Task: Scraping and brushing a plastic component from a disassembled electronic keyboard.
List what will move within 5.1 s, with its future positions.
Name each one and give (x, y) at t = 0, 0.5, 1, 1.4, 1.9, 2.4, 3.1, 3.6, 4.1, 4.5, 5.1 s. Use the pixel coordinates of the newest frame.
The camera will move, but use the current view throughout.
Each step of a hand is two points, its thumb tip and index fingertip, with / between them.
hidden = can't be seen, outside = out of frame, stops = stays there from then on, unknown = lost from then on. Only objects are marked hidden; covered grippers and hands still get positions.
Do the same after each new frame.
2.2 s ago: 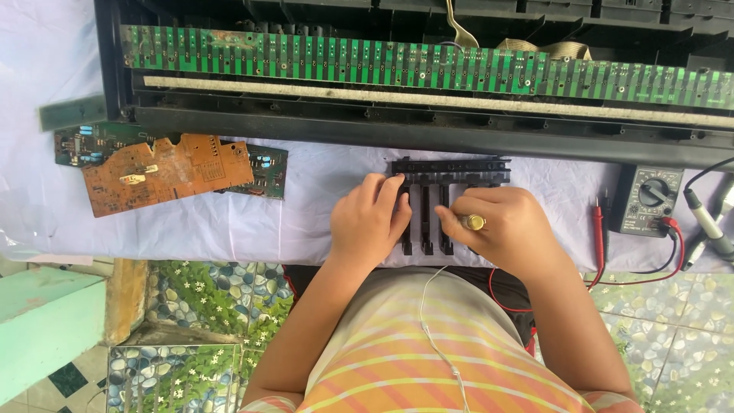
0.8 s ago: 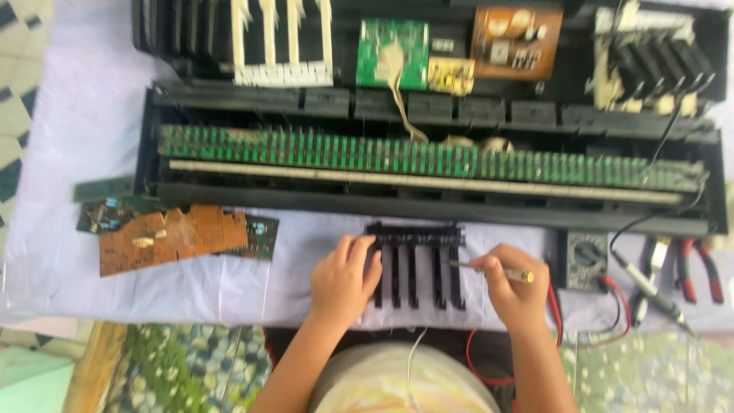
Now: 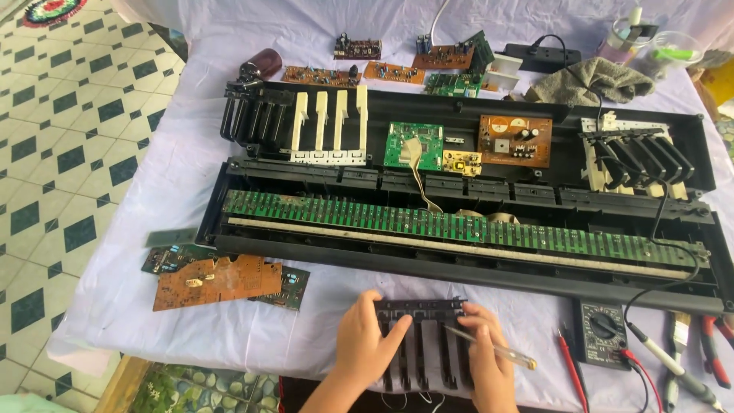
black plastic five-key assembly: (421, 335) (432, 207) (420, 187) (431, 195) (433, 197) (440, 196) (434, 204) (431, 197) stops
clear-handled screwdriver with gold cap: (499, 350) (515, 225) (489, 210) (496, 216) (486, 212) (519, 205) (529, 194) (527, 218) (491, 220) (523, 222) (466, 248)
left hand: (405, 318)/(381, 299) (384, 177)/(403, 166) (383, 155)/(410, 155) (384, 163)/(411, 159) (390, 167)/(413, 161) (386, 164)/(410, 159) (415, 189)/(422, 167) (395, 175)/(406, 172) (392, 180)/(405, 176) (397, 184)/(400, 174) (398, 188)/(400, 178)
right hand: (480, 330)/(457, 330) (491, 198)/(469, 197) (466, 187)/(456, 190) (459, 194)/(468, 225) (455, 191)/(468, 222) (498, 180)/(480, 208) (508, 173)/(487, 201) (529, 207)/(485, 218) (469, 207)/(460, 220) (505, 205)/(490, 221) (449, 245)/(453, 229)

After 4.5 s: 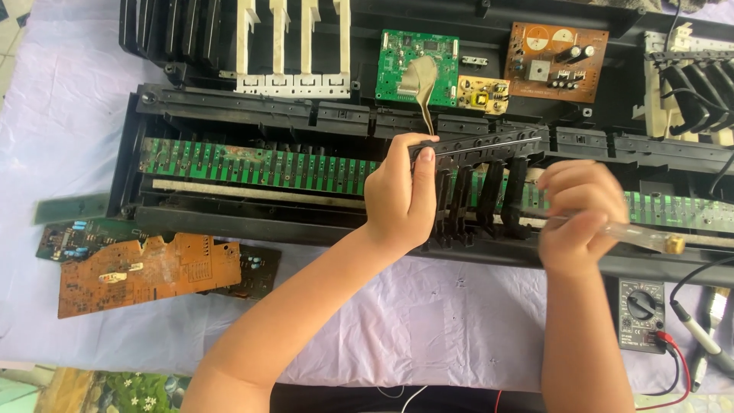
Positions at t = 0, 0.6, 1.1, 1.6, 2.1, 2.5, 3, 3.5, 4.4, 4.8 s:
clear-handled screwdriver with gold cap: (614, 231) (478, 237) (578, 188) (640, 197) (629, 229) (644, 224) (641, 239) (628, 223) (603, 211) (620, 233)
left hand: (428, 155)/(433, 139) (429, 161)/(433, 146) (430, 162)/(435, 149) (431, 158)/(436, 142) (425, 159)/(441, 151) stops
right hand: (598, 207)/(550, 215) (479, 236)/(488, 216) (645, 177)/(588, 178) (597, 192)/(614, 190) (608, 186)/(545, 205) (589, 179)/(540, 216) (573, 186)/(536, 218) (557, 179)/(533, 226) (565, 179)/(531, 234) (586, 185)/(538, 210)

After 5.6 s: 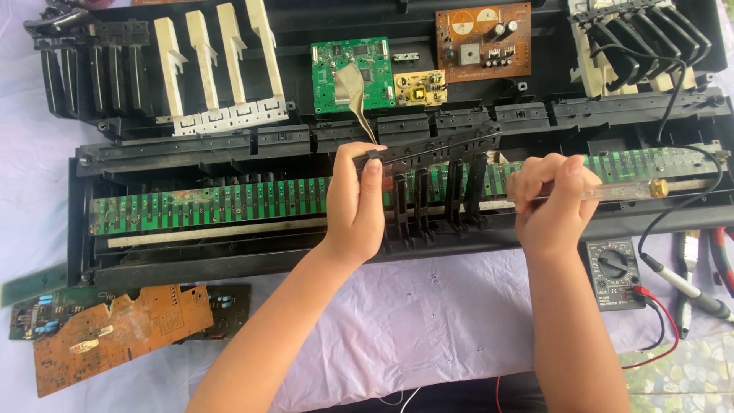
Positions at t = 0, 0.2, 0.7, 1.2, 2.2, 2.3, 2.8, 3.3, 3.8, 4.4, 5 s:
black plastic five-key assembly: (435, 178) (441, 182) (425, 179) (430, 177) (428, 178) (428, 177) (425, 181) (433, 178) (427, 180) (416, 187) (419, 192)
clear-handled screwdriver with gold cap: (596, 193) (615, 199) (692, 261) outside outside outside outside outside hidden hidden hidden
black-handled paintbrush: (686, 275) (686, 275) (686, 275) (686, 275) (686, 275) (686, 275) (685, 268) outside (481, 290) (549, 273) (477, 229)
left hand: (370, 165)/(385, 155) (372, 166)/(388, 158) (369, 161)/(388, 156) (369, 164)/(379, 147) (368, 162)/(378, 149) (367, 163)/(377, 148) (364, 165)/(375, 151) (371, 169)/(380, 152) (368, 162)/(385, 136) (370, 158)/(363, 116) (379, 162)/(384, 130)
right hand: (589, 152)/(531, 200) (585, 172)/(534, 190) (618, 247)/(608, 224) outside outside outside (678, 275)/(696, 272) outside (482, 305)/(480, 279) (565, 323)/(575, 289) (496, 251)/(522, 240)

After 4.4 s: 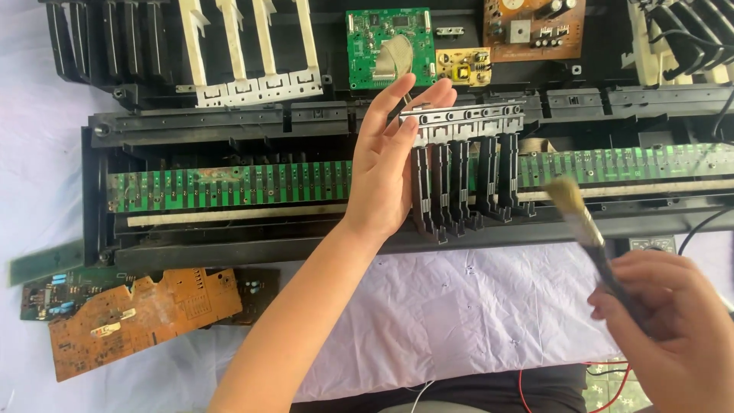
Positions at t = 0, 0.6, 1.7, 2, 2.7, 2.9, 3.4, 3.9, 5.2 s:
black plastic five-key assembly: (467, 161) (471, 166) (463, 158) (474, 160) (478, 161) (484, 165) (488, 167) (480, 162) (465, 233)
black-handled paintbrush: (601, 258) (554, 210) (490, 215) (547, 202) (511, 229) (523, 252) (469, 255) (454, 236) (584, 252)
left hand: (417, 126)/(413, 78) (428, 131)/(438, 95) (422, 132)/(434, 100) (416, 128)/(431, 106) (398, 116)/(410, 96) (407, 120)/(416, 102) (410, 117)/(422, 102) (401, 118)/(413, 98) (431, 134)/(425, 96)
right hand: (606, 309)/(622, 276) (554, 234)/(592, 225) (468, 213)/(482, 204) (545, 224)/(587, 224) (522, 269)/(539, 281) (546, 286)/(576, 289) (477, 292)/(483, 292) (463, 267)/(480, 283) (546, 258)/(566, 221)

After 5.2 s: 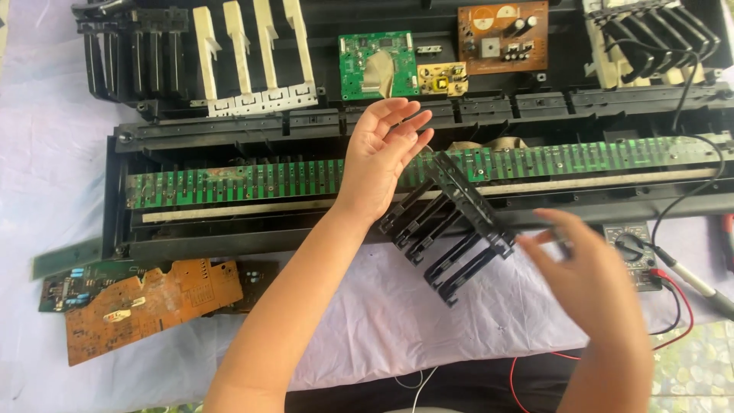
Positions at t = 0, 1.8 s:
black plastic five-key assembly: (450, 227) (458, 314)
black-handled paintbrush: (556, 239) (579, 349)
left hand: (411, 136)/(404, 104) (480, 224)/(465, 252)
right hand: (522, 245)/(539, 212) (641, 378)/(641, 391)

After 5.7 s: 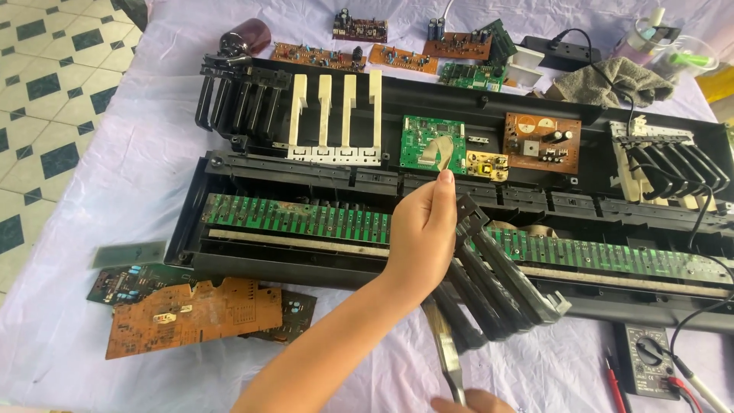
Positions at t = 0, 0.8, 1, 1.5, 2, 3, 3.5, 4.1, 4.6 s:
black plastic five-key assembly: (495, 275) (491, 285) (491, 294) (481, 283) (409, 301) (410, 299) (417, 291) (419, 293) (422, 303)
black-handled paintbrush: (454, 379) (446, 357) (451, 363) (482, 367) (517, 371) (532, 333) (502, 366) (471, 345) (479, 343)
left hand: (447, 179)/(444, 232) (454, 188)/(447, 236) (456, 194)/(452, 241) (453, 181)/(445, 240) (392, 178)/(392, 234) (385, 206)/(394, 247) (395, 206)/(402, 244) (399, 206)/(404, 244) (405, 207)/(412, 246)
right hand: (453, 399)/(434, 391) (434, 405)/(438, 404) (449, 412)/outside unknown

